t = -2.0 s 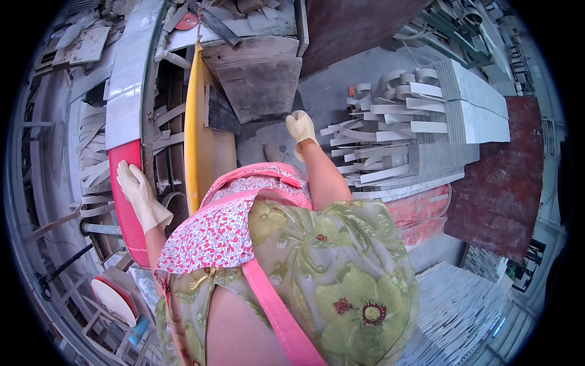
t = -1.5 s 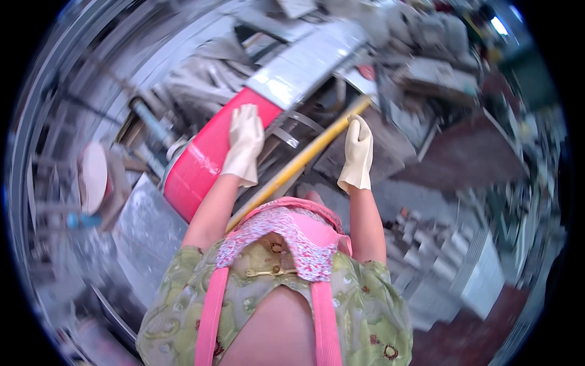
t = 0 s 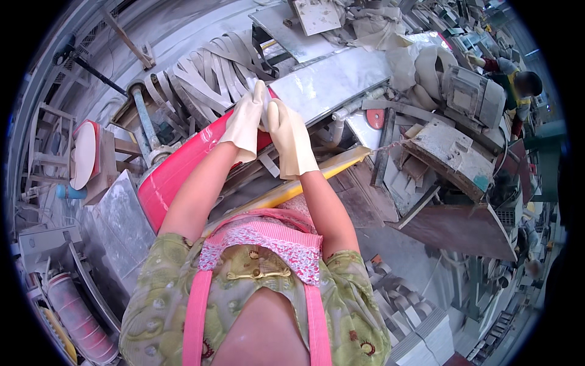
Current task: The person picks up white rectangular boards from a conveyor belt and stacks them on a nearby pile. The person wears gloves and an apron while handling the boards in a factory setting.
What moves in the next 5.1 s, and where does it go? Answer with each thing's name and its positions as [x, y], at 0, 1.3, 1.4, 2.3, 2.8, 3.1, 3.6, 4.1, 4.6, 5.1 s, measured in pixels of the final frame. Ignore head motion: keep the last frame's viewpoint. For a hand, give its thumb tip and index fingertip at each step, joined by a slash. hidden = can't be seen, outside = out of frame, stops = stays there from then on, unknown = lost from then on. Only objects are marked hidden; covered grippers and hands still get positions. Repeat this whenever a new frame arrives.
stack of white rectangular boards: [259, 99] [295, 87] [294, 77] [303, 82] [301, 82] [301, 82] [299, 87] [300, 84] [292, 90] [297, 87]
white rectangular board: hidden hidden hidden [343, 72] [347, 67] [312, 78] hidden hidden hidden hidden
white rectangular board: hidden hidden hidden hidden hidden [359, 66] [362, 63] [311, 77] hidden hidden
white rectangular board: hidden hidden hidden hidden hidden hidden hidden [370, 61] [364, 60] [319, 78]
left hand: [264, 87]/[262, 97] [302, 96]/[287, 86] [299, 102]/[292, 82] [318, 79]/[285, 69] [313, 81]/[278, 68] [320, 82]/[278, 68] [316, 87]/[275, 71] [319, 87]/[272, 71] [310, 96]/[266, 75] [315, 89]/[272, 73]
right hand: [278, 103]/[281, 105] [326, 83]/[325, 89] [320, 85]/[318, 92] [330, 84]/[330, 86] [352, 74]/[352, 78] [330, 82]/[326, 91] [358, 72]/[363, 69] [337, 75]/[335, 76] [365, 68]/[374, 64] [330, 84]/[323, 95]

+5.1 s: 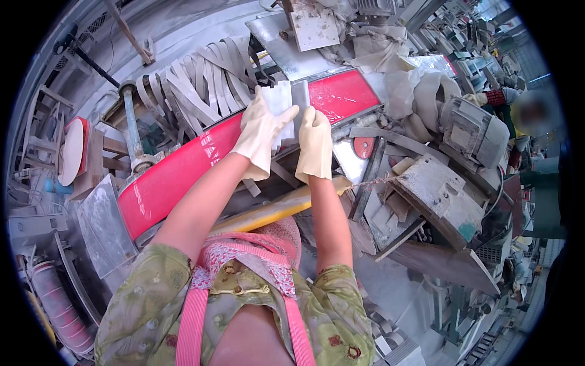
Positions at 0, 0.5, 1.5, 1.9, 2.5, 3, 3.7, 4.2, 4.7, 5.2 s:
stack of white rectangular boards: [279, 108] [282, 104] [205, 157] [202, 156] [205, 151] [195, 147] [206, 142] [294, 293] [312, 358] [319, 350]
left hand: [297, 111]/[255, 90] [301, 116]/[256, 87] [181, 166]/[165, 141] [182, 160]/[174, 145] [205, 180]/[195, 123] [196, 170]/[196, 125] [206, 158]/[213, 124] [275, 294]/[314, 287] [312, 350]/[317, 357] [321, 345]/[322, 350]
right hand: [313, 108]/[306, 119] [278, 138]/[296, 122] [280, 124]/[262, 118] [230, 136]/[229, 125] [217, 140]/[221, 126] [204, 134]/[211, 120] [283, 310]/[287, 304] [259, 351]/[260, 347] [232, 355]/[230, 351] [232, 349]/[230, 344]

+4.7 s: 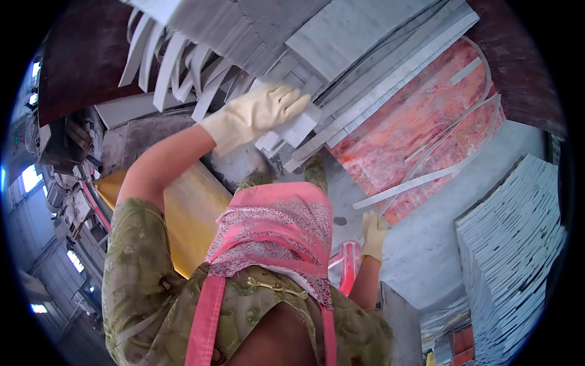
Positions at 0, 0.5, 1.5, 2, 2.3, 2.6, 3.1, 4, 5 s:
stack of white rectangular boards: [288, 114] [300, 89] [288, 92] stops
left hand: [277, 114]/[302, 96] [293, 85]/[316, 74] [261, 135]/[263, 112] [264, 125]/[266, 116] [272, 100]/[268, 83] [284, 83]/[270, 70] [285, 79]/[271, 68] [289, 76]/[276, 62] [291, 75]/[280, 62]
right hand: [371, 213]/[368, 211] [353, 213]/[352, 211] [321, 84]/[333, 86] [326, 87]/[333, 91] [328, 89]/[331, 100] [321, 94]/[330, 97] [319, 94]/[331, 95] [322, 94]/[323, 101] [303, 107]/[320, 97]

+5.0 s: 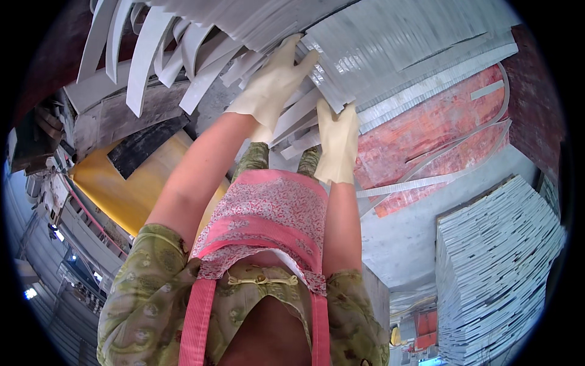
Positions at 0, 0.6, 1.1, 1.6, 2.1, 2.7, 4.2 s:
small bunch of white rectangular boards: [327, 75] [331, 77] [309, 99] [315, 88] [307, 80] [302, 74] [305, 81]
left hand: [317, 63]/[301, 40] [322, 55]/[296, 34] [296, 74]/[277, 59] [309, 55]/[292, 52] [298, 91]/[302, 89] [288, 104]/[290, 95] [277, 96]/[281, 94]
right hand: [322, 103]/[341, 91] [324, 101]/[341, 98] [300, 123]/[313, 120] [324, 98]/[316, 103] [329, 90]/[333, 96] [331, 84]/[332, 80] [349, 158]/[342, 152]

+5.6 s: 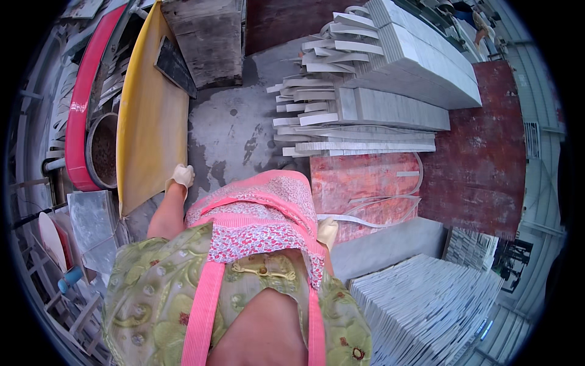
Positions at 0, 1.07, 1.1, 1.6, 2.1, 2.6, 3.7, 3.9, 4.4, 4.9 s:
left hand: [193, 166]/[193, 167] [244, 173]/[243, 174] [246, 174]/[244, 175] [235, 194]/[234, 193] [218, 190]/[219, 191] [183, 173]/[186, 174] [221, 97]/[219, 101] [289, 102]/[294, 100] [328, 100]/[330, 95] [324, 100]/[325, 98]
right hand: [329, 218]/[323, 225] [332, 253]/[328, 253] [332, 254]/[328, 254] [347, 235]/[339, 234] [339, 233]/[334, 231] [323, 209]/[318, 212] [335, 134]/[343, 147] [334, 130]/[341, 146] [333, 126]/[334, 135] [332, 128]/[334, 130]

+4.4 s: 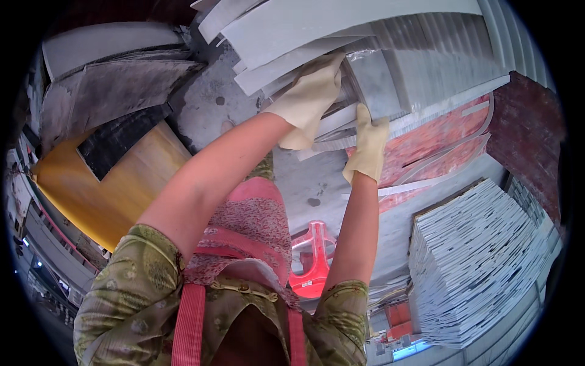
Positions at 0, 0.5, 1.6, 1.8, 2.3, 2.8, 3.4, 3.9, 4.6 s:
left hand: [338, 69]/[338, 50] [330, 69]/[332, 57] [236, 136]/[249, 114] [137, 164]/[139, 146] [72, 199]/[63, 206] [68, 207]/[64, 207] [69, 204]/[69, 202] [72, 200]/[69, 204] [104, 188]/[99, 183]
right hand: [361, 105]/[367, 115] [360, 107]/[366, 104] [340, 166]/[340, 167] [311, 204]/[313, 207] [336, 175]/[340, 171] [333, 172]/[340, 172] [318, 170]/[326, 165] [339, 198]/[344, 195] [343, 221]/[348, 215]

